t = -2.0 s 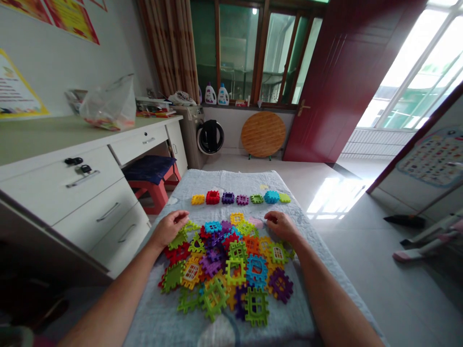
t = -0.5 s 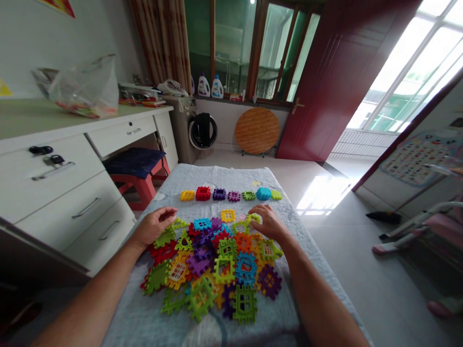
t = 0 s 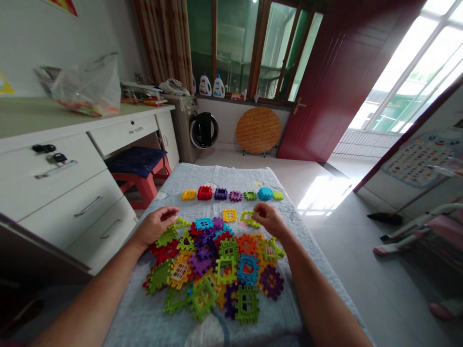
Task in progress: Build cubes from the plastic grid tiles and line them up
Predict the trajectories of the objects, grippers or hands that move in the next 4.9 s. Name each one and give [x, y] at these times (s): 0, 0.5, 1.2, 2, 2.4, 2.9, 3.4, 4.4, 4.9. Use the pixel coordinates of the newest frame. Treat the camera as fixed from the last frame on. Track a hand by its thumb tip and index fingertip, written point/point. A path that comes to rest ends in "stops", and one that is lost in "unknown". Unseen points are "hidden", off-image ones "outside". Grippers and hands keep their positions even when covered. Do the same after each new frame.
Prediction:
light green grid tile: [255, 224] [255, 224] [255, 220] [256, 220] [255, 220] [279, 194] stops
light green grid tile: [247, 217] [255, 219] [254, 218] [256, 218] [255, 218] [279, 192] stops
light green tile with rounded hole: [278, 249] [278, 249] [278, 249] [278, 249] [278, 249] [278, 249] [278, 249] [280, 246] [274, 228]
right hand: [254, 216]/[255, 215] [265, 221]/[264, 218] [257, 223]/[258, 219] [255, 227]/[255, 215] [256, 228]/[254, 213] [282, 200]/[279, 189] [279, 200]/[274, 190] [282, 243]/[275, 237] [278, 228]/[275, 218]

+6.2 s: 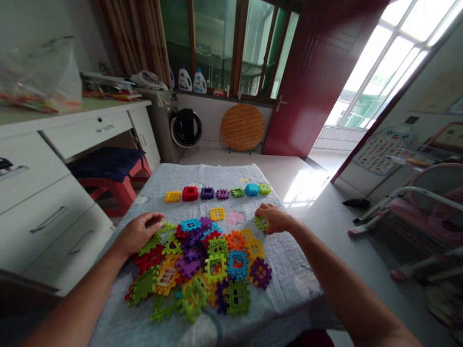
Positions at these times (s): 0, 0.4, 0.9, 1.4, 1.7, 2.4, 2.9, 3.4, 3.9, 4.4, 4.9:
light green tile with rounded hole: [262, 224] [272, 192] [264, 188] stops
light green window tile: [262, 223] [272, 191] [264, 188] stops
yellow window tile: [217, 214] [217, 214] [217, 214] [217, 214] [217, 214] [228, 216] stops
yellow grid tile: [255, 248] [255, 248] [255, 248] [255, 248] [255, 248] [255, 248] [255, 248] [251, 240] [251, 231] [258, 210] [255, 220]
right hand: [267, 233]/[257, 220] [272, 199]/[269, 189] [266, 193]/[262, 184] [266, 189]/[262, 178] [243, 217]/[237, 212] [233, 211]/[227, 210] [253, 242]/[246, 230] [252, 234]/[244, 228] [251, 241]/[246, 229] [258, 214]/[257, 213] [258, 225]/[253, 213]

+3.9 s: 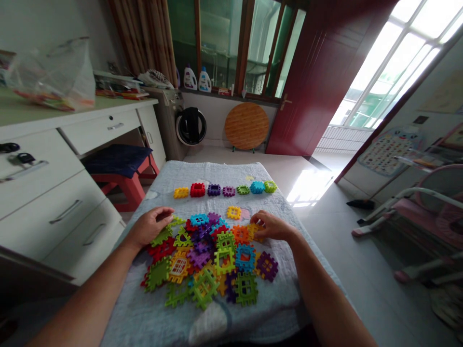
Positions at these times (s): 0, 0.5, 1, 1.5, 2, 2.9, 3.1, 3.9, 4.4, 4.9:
yellow window tile: [252, 230] [252, 230] [252, 230] [254, 230] [247, 209] [247, 213] [236, 209] [234, 211] [236, 211] [231, 206]
yellow grid tile: [257, 227] [264, 207] [261, 217] [258, 221] hidden hidden hidden hidden [260, 218] [260, 219]
left hand: [175, 218]/[174, 214] [175, 217]/[173, 213] [175, 218]/[174, 214] [175, 217]/[173, 213] [175, 217]/[173, 213] [175, 217]/[173, 213] [175, 217]/[174, 213] [178, 211]/[177, 205] [235, 219]/[237, 207] [227, 214]/[230, 203]
right hand: [257, 236]/[252, 225] [263, 211]/[263, 210] [264, 222]/[259, 209] [255, 230]/[253, 225] [253, 210]/[251, 213] [245, 221]/[244, 208] [237, 218]/[235, 204] [246, 208]/[246, 197] [257, 207]/[256, 204] [257, 206]/[257, 204]

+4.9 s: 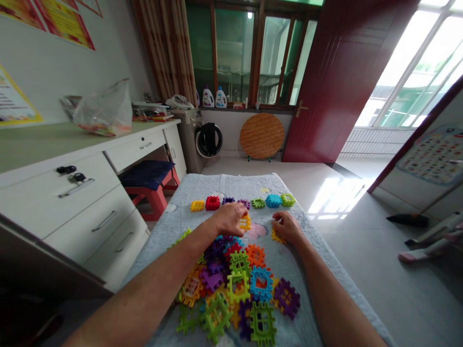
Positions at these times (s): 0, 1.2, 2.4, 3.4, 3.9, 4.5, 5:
yellow window tile: [245, 223] [201, 203] [198, 203] stops
yellow window tile: [245, 222] [200, 202] [198, 202] stops
yellow grid tile: [278, 236] [278, 236] [278, 234] [258, 228] [259, 229] [259, 229] [259, 224]
pile of colorful plastic tiles: [230, 284] [230, 284] [230, 284] [223, 277] [226, 276] [223, 272] [220, 269]
left hand: [241, 231]/[244, 219] [195, 212]/[202, 202] [193, 212]/[202, 202] outside/[243, 286] [243, 285]/[244, 259] outside/[290, 312] [280, 280]/[295, 266]
right hand: [274, 222]/[273, 219] [274, 222]/[273, 220] [277, 222]/[275, 218] [257, 233]/[257, 222] [258, 230]/[257, 224] [259, 231]/[259, 226] [265, 224]/[264, 219]

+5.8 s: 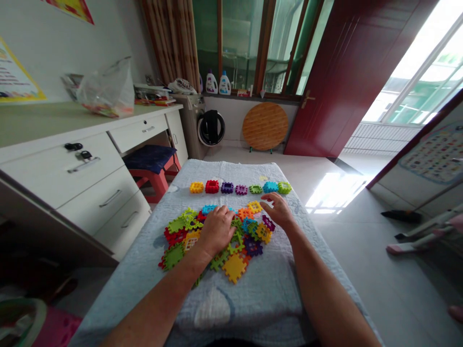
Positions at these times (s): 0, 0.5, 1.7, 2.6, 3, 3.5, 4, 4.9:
green grid tile: hidden hidden [233, 228] [232, 228] [231, 228] [232, 228] [253, 202] [249, 210]
left hand: [234, 227]/[234, 222] [230, 226]/[230, 224] [190, 203]/[190, 200] [186, 204]/[187, 204] stops
right hand: [262, 204]/[261, 200] [238, 226]/[235, 221] [256, 215]/[251, 215] [232, 232]/[227, 221] [233, 236]/[229, 222] [233, 241]/[228, 223] [253, 207]/[254, 196] [250, 216]/[247, 205]

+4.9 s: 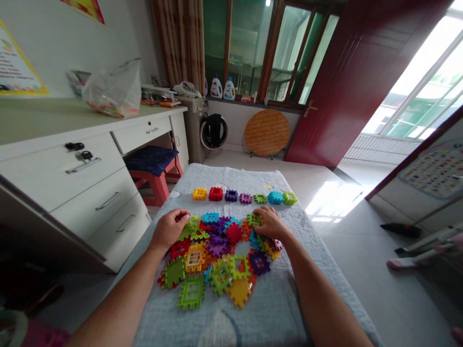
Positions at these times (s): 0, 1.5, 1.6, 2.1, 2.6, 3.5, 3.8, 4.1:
green grid tile: [255, 221] [264, 216] [265, 216] [261, 196] stops
right hand: [256, 228]/[252, 215] [263, 223]/[264, 212] [264, 223]/[265, 211] [264, 203]/[261, 191] [263, 206]/[257, 190] [261, 206]/[258, 197] [264, 204]/[260, 191] [266, 221]/[258, 210]

